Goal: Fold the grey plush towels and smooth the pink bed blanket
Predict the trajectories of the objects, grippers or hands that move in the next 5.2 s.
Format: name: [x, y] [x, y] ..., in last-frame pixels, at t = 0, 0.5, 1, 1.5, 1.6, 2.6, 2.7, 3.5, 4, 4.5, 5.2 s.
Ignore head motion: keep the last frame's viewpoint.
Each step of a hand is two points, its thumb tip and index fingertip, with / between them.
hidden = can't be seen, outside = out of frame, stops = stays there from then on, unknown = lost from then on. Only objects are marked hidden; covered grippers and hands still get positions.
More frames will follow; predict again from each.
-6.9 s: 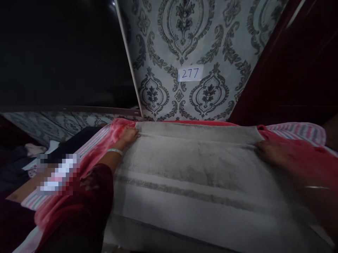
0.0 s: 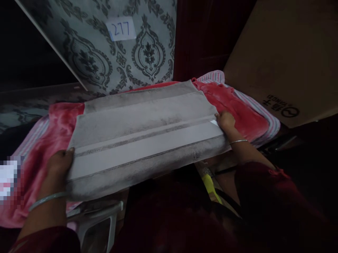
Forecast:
grey plush towel: [145, 132] [145, 131] [150, 127] [150, 127] [150, 127] [150, 127] [150, 127] [149, 129] [148, 131] [169, 126] [168, 125]
right hand: [216, 115]/[220, 116] [186, 123]/[182, 120] [180, 120]/[176, 113] [188, 105]/[188, 101] [181, 104]/[183, 101] [190, 102]/[190, 100] [183, 105]/[182, 102] [162, 129]/[158, 123] [161, 128]/[158, 123] [143, 116]/[139, 120] [147, 119]/[145, 111]

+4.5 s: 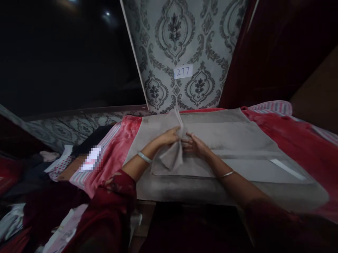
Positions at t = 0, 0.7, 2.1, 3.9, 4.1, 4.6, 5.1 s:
grey plush towel: [214, 149] [212, 148] [217, 151] [217, 151] [217, 151] [221, 150] [222, 151]
left hand: [179, 140]/[181, 130] [159, 141]/[158, 136] [160, 144]/[162, 141] [174, 123]/[167, 123] [173, 132]/[168, 132] [176, 155]/[172, 153] [175, 156]/[172, 153]
right hand: [189, 134]/[183, 137] [191, 138]/[189, 129] [206, 150]/[207, 137] [190, 130]/[191, 125] [190, 130]/[192, 125] [182, 129]/[178, 124] [184, 130]/[183, 126]

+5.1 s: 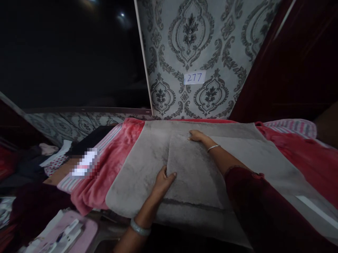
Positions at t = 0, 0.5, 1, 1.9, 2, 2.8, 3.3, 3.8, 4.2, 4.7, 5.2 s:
grey plush towel: [232, 172] [232, 166] [191, 168] [190, 165] [190, 165] [189, 164] [189, 164] [189, 164] [187, 164] [189, 164] [194, 165]
left hand: [177, 173]/[174, 167] [181, 171]/[178, 162] [138, 173]/[136, 170] [137, 170]/[136, 165] [138, 170]/[136, 165] [138, 170]/[135, 165] [139, 161]/[134, 152] [184, 150]/[180, 142] [183, 150]/[177, 146] [181, 152]/[178, 148] [186, 147]/[183, 147]
right hand: [189, 139]/[188, 135] [196, 125]/[196, 121] [165, 140]/[165, 135] [177, 144]/[174, 137] [178, 145]/[175, 138] [169, 154]/[172, 142] [192, 171]/[190, 157] [258, 176]/[257, 169] [255, 177]/[254, 172] stops

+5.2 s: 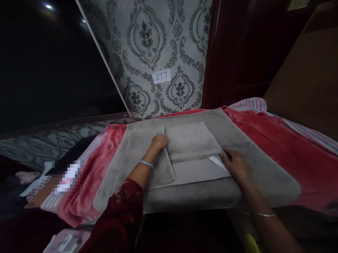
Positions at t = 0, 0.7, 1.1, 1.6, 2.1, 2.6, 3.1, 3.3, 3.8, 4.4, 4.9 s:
grey plush towel: [169, 155] [171, 156] [172, 156] [167, 156] [167, 156] [167, 156] [167, 156] [168, 153] [163, 158] [149, 165] [148, 157]
left hand: [165, 141]/[164, 142] [170, 139]/[167, 133] [164, 137]/[163, 132] [144, 141]/[141, 137] [145, 142]/[142, 137] [146, 141]/[143, 136] [154, 141]/[152, 136] [170, 150]/[170, 141] [172, 152]/[171, 143] [134, 142]/[139, 142] [135, 148]/[139, 139]
right hand: [221, 153]/[221, 151] [222, 154]/[222, 152] [223, 155]/[225, 153] [151, 140]/[154, 131] [151, 145]/[156, 137] [156, 170]/[157, 156] [215, 150]/[216, 141] [220, 150]/[222, 145] [208, 139]/[206, 140] [129, 163]/[127, 155] [161, 156]/[158, 153]

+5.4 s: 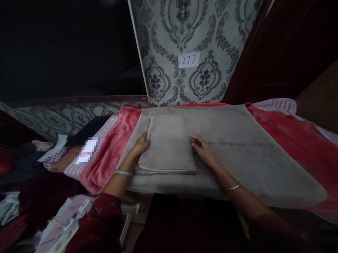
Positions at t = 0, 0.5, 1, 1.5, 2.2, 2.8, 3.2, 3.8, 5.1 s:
left hand: [152, 142]/[151, 132] [151, 147]/[149, 134] [158, 133]/[159, 127] [167, 134]/[166, 127] [164, 124]/[161, 119] [165, 131]/[163, 125] [165, 131]/[163, 124] [160, 147]/[162, 138] [146, 151]/[151, 143]
right hand: [192, 144]/[190, 139] [176, 148]/[176, 135] [164, 150]/[161, 141] [161, 166]/[156, 154] [162, 185]/[153, 168] [173, 128]/[175, 122] [173, 129]/[176, 123] [182, 171]/[176, 160] [158, 170]/[155, 146]

